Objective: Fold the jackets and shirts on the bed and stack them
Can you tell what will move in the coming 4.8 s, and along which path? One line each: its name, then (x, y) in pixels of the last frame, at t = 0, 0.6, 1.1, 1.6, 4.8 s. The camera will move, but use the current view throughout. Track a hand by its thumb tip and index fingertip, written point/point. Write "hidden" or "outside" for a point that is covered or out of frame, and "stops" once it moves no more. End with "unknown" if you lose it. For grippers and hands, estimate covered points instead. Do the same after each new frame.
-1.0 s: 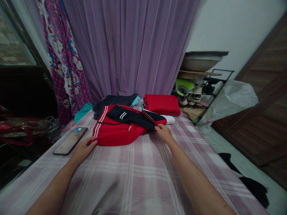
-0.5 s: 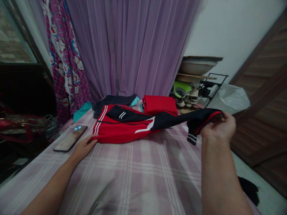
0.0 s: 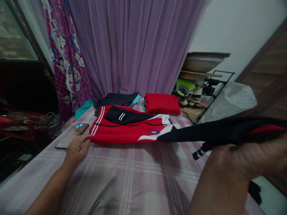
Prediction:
red, white and navy track jacket: (132, 127) (134, 129) (138, 129) (139, 140) (141, 140)
left hand: (88, 141)/(91, 137) (93, 132)/(91, 128) (88, 129)/(89, 129) (94, 133)/(93, 134) (97, 125)/(99, 124)
right hand: outside/(278, 126) (176, 131)/(178, 130) (186, 133)/(184, 135) (188, 142)/(190, 136) (175, 126)/(178, 126)

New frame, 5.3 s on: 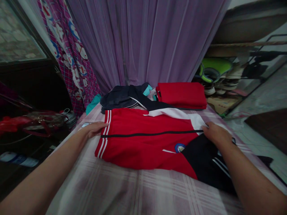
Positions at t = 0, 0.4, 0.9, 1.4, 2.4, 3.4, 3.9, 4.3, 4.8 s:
red, white and navy track jacket: (155, 140) (157, 139) (151, 141) (150, 140) (150, 141) (146, 139) (143, 139) (146, 139) (141, 138)
left hand: (114, 124)/(110, 126) (117, 126)/(112, 127) (105, 120)/(100, 123) (102, 123)/(101, 120) (123, 126)/(124, 118) (125, 126)/(125, 121) stops

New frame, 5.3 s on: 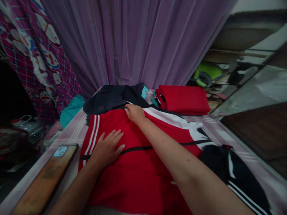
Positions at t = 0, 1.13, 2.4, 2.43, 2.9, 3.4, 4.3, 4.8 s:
red, white and navy track jacket: (148, 158) (166, 171) (160, 163) (159, 164) (155, 170) (148, 165) (148, 157) (150, 161)
left hand: (123, 145)/(124, 134) outside (97, 160)/(90, 157) (96, 160)/(90, 155) (86, 166)/(84, 150) (127, 172)/(125, 154) (127, 129)/(121, 120) (135, 147)/(134, 136)
right hand: (125, 110)/(125, 109) (244, 207)/(248, 207) (207, 146)/(209, 143) (206, 147)/(209, 143) (215, 150)/(216, 141) (178, 172)/(174, 154) (176, 116)/(175, 116) (162, 156)/(159, 139)

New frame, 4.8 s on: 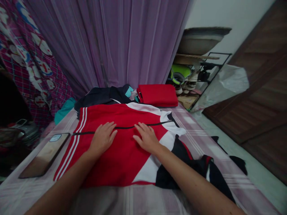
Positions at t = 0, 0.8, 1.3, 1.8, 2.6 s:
left hand: (116, 132)/(116, 126) (112, 150)/(109, 138) (122, 148)/(121, 137) (82, 149)/(86, 141) (85, 152)/(87, 144)
right hand: (135, 136)/(135, 126) (151, 139)/(153, 129) (146, 146)/(145, 136) (159, 141)/(160, 133) (165, 139)/(166, 133)

